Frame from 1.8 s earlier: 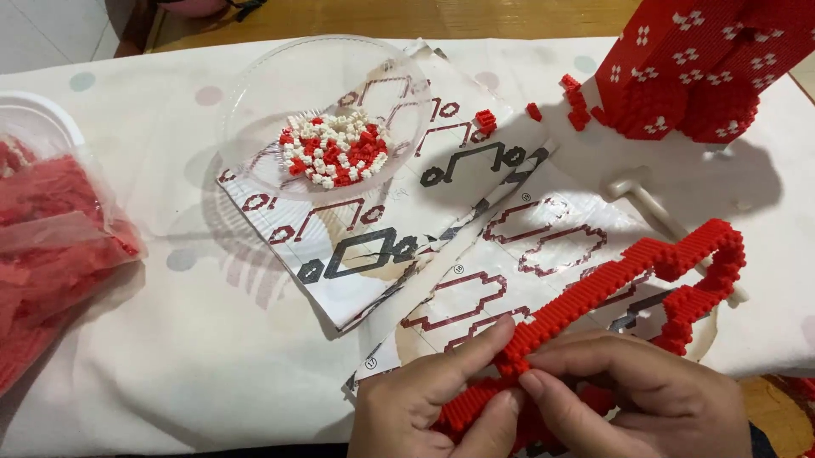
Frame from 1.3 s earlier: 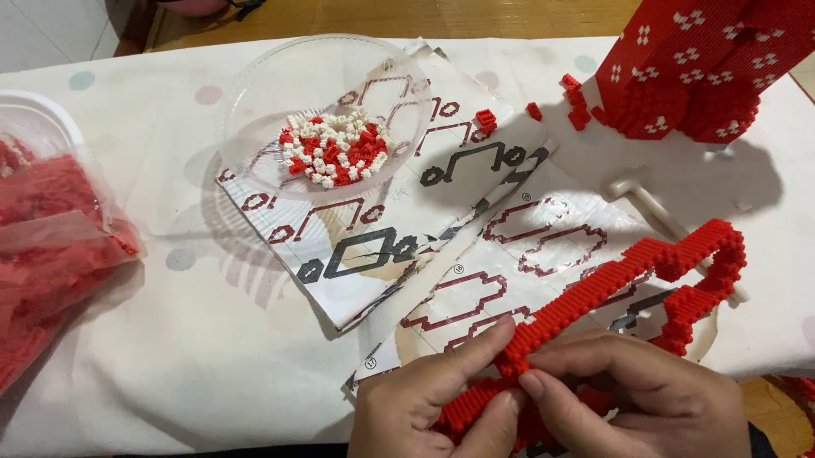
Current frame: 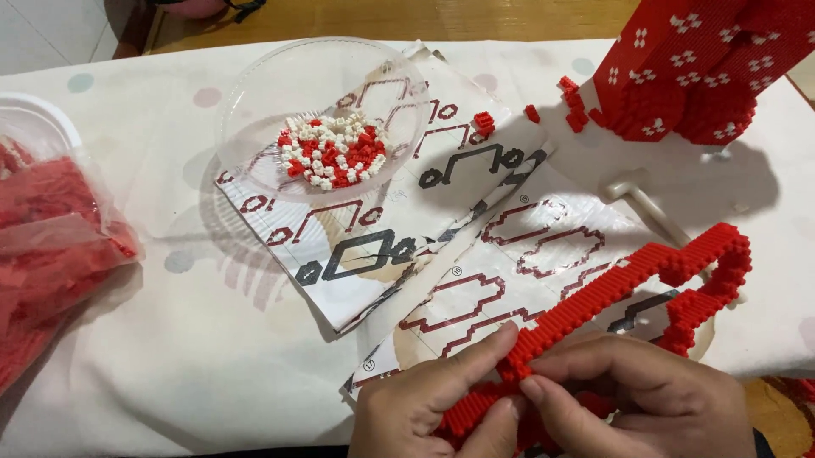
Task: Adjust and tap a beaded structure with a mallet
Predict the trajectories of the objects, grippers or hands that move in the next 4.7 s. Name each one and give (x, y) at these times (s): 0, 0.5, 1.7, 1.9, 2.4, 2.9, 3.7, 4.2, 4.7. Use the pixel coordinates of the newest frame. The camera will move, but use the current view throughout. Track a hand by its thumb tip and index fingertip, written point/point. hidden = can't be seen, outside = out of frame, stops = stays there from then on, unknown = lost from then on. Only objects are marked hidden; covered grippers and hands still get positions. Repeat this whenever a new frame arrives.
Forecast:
tiny red block: (522, 371) (528, 381) (529, 382) (530, 381) (531, 383) (535, 388) (530, 393) (528, 402) outside
left hand: (511, 401)/(511, 325) (514, 410)/(520, 337) (513, 403)/(510, 330) (513, 403)/(513, 330) (515, 405)/(516, 331) (525, 401)/(523, 336) (512, 387)/(519, 345) (505, 389)/(507, 338) (521, 444)/(522, 380)
right hand: (528, 385)/(531, 375) (532, 396)/(543, 395) (534, 393)/(542, 386) (534, 391)/(546, 386) (535, 392)/(543, 385) (540, 397)/(555, 395) (532, 409)/(540, 397) (530, 411)/(530, 383) (527, 453)/outside

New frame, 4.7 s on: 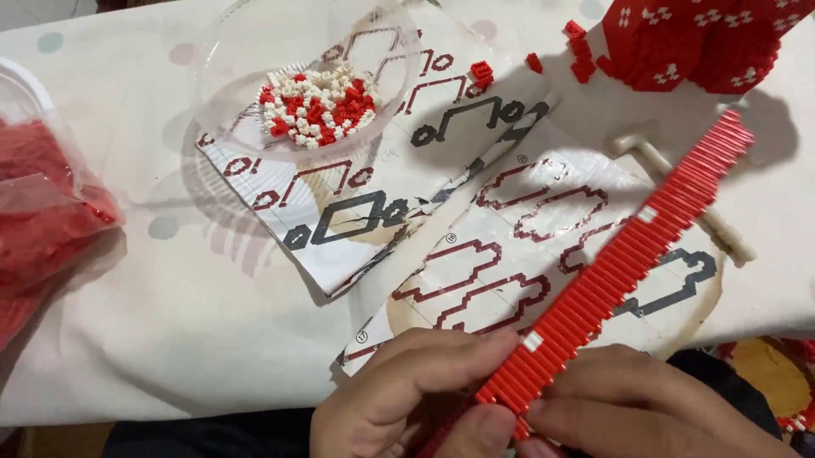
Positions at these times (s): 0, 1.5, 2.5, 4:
red beaded ring layer: (609, 282) (560, 244) (570, 247) (574, 248)
tiny red block: (522, 430) (504, 368) (509, 366) (516, 373)
left hand: (509, 405)/(511, 341) (463, 358)/(475, 309) (476, 359)/(484, 315) (484, 363)/(493, 325)
right hand: (519, 414)/(547, 453) (504, 382)/(496, 350) (507, 387)/(506, 355) (511, 388)/(513, 364)

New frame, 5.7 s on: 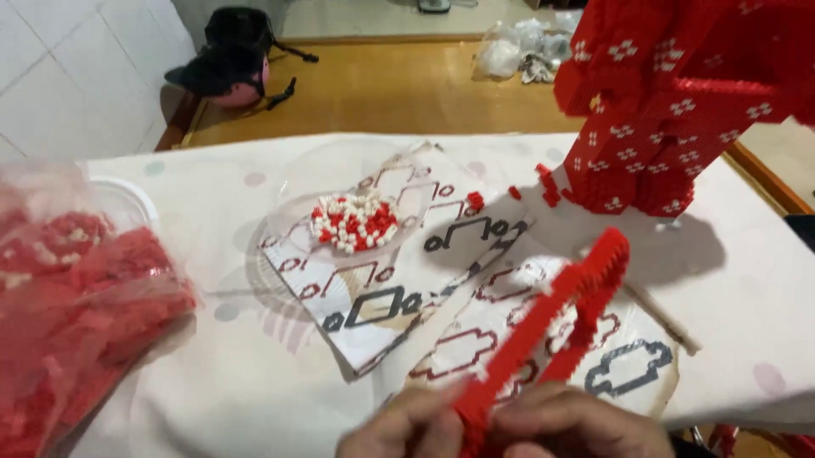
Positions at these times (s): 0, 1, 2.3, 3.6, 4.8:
red beaded ring layer: (545, 343) (553, 354) (555, 368) (518, 377) (428, 370)
left hand: (463, 396)/(474, 398) (449, 396)/(440, 353) (455, 393)/(458, 356) (467, 414)/(453, 368) (346, 391)/(383, 381)
right hand: (513, 457)/(503, 422) (591, 334)/(585, 349) (653, 339)/(603, 352) (574, 336)/(553, 303) (659, 354)/(573, 382)

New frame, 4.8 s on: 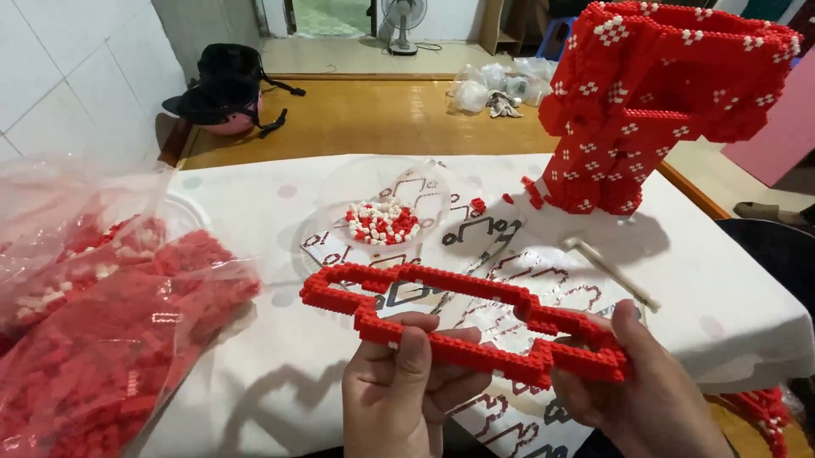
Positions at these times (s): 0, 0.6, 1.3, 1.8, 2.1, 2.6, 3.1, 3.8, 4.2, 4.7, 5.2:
red beaded ring layer: (461, 323) (493, 327) (528, 330) (527, 329) (540, 326) (589, 323) outside outside (706, 10) (703, 12) (699, 13)
left hand: (414, 326)/(434, 324) (467, 350)/(482, 335) (474, 360)/(471, 330) (504, 366)/(509, 370) (497, 381)/(502, 369) (511, 365)/(500, 345) (739, 119)/(749, 76) outside outside outside outside
right hand: (626, 299)/(566, 331) (556, 360)/(578, 339) (596, 338)/(606, 313) (574, 333)/(559, 335) (597, 330)/(586, 343) (662, 358)/(663, 267) outside outside (793, 25)/(761, 6) (788, 28)/(762, 2) outside/(759, 14)

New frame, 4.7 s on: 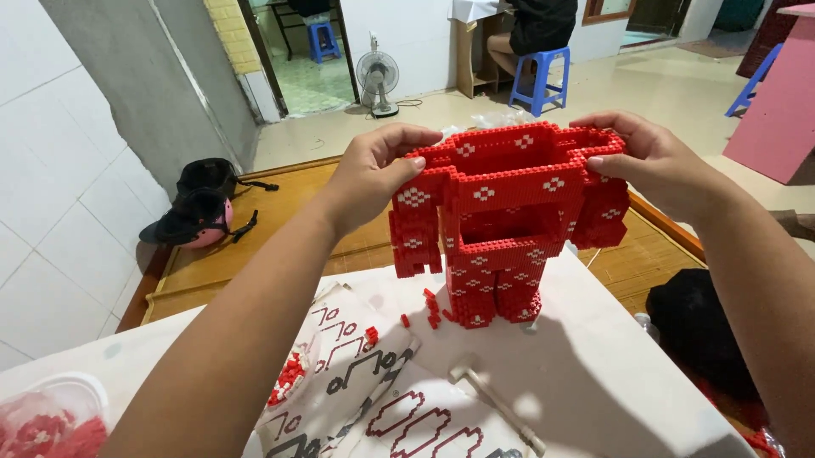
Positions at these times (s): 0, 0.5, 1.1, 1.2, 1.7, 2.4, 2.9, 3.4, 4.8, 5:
red beaded ring layer: (512, 153) (510, 153) (512, 154) (510, 152) (521, 164) (533, 181) (548, 185) (615, 155) (538, 177) (538, 177)
red beaded figure with white flowers: (507, 229) (507, 229) (508, 230) (506, 228) (511, 239) (523, 261) (535, 265) (587, 244) (529, 245) (529, 245)
left hand: (421, 159)/(442, 140) (380, 138)/(402, 152) (429, 188)/(417, 150) (445, 211)/(420, 151) (438, 212)/(422, 150) (443, 227)/(428, 160) (456, 233)/(448, 178) (495, 217)/(486, 156) (425, 145)/(435, 111) (498, 147)/(513, 107)
right hand: (593, 161)/(574, 129) (658, 112)/(577, 138) (609, 200)/(579, 148) (602, 206)/(583, 162) (613, 223)/(600, 186) (637, 245)/(625, 200) (657, 253)/(645, 206) (732, 221)/(734, 175) (714, 153)/(689, 101) (604, 137)/(578, 92)

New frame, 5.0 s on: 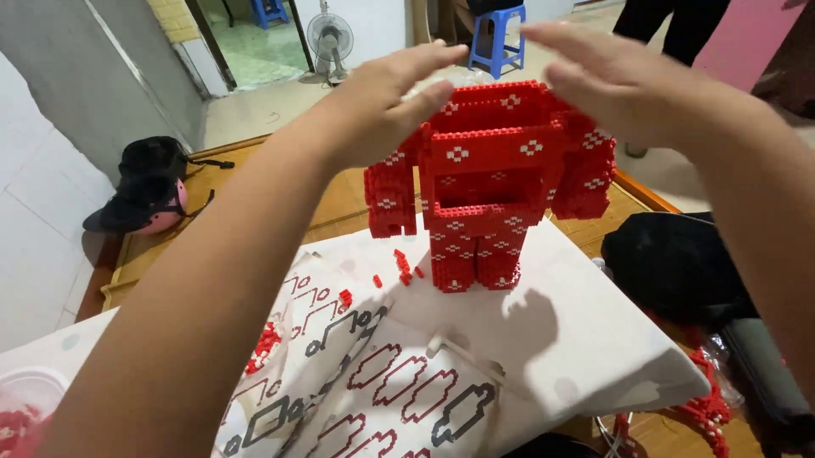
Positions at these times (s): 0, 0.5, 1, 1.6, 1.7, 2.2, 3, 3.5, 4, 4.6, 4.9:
red beaded ring layer: (492, 111) (492, 111) (492, 111) (492, 111) (492, 111) (492, 111) (483, 113) (503, 130) (516, 126) (521, 127) (547, 122)
red beaded figure with white flowers: (484, 188) (484, 188) (484, 188) (484, 188) (484, 188) (484, 188) (485, 191) (497, 198) (503, 203) (513, 200) (541, 200)
left hand: (449, 87)/(463, 48) (471, 112)/(467, 78) (469, 114)/(466, 79) (477, 169)/(478, 104) (468, 175)/(478, 115) (461, 132)/(471, 124) (453, 189)/(422, 94) (449, 235)/(442, 150) (480, 232)/(487, 158) (466, 242)/(481, 149) (482, 176)/(504, 196)
right hand: (550, 73)/(525, 31) (488, 113)/(474, 77) (491, 113)/(472, 81) (510, 162)/(513, 77) (515, 171)/(514, 100) (515, 129)/(522, 124) (504, 136)/(504, 123) (547, 148)/(554, 121) (509, 177)/(502, 151) (530, 188)/(530, 146) (564, 190)/(570, 139)

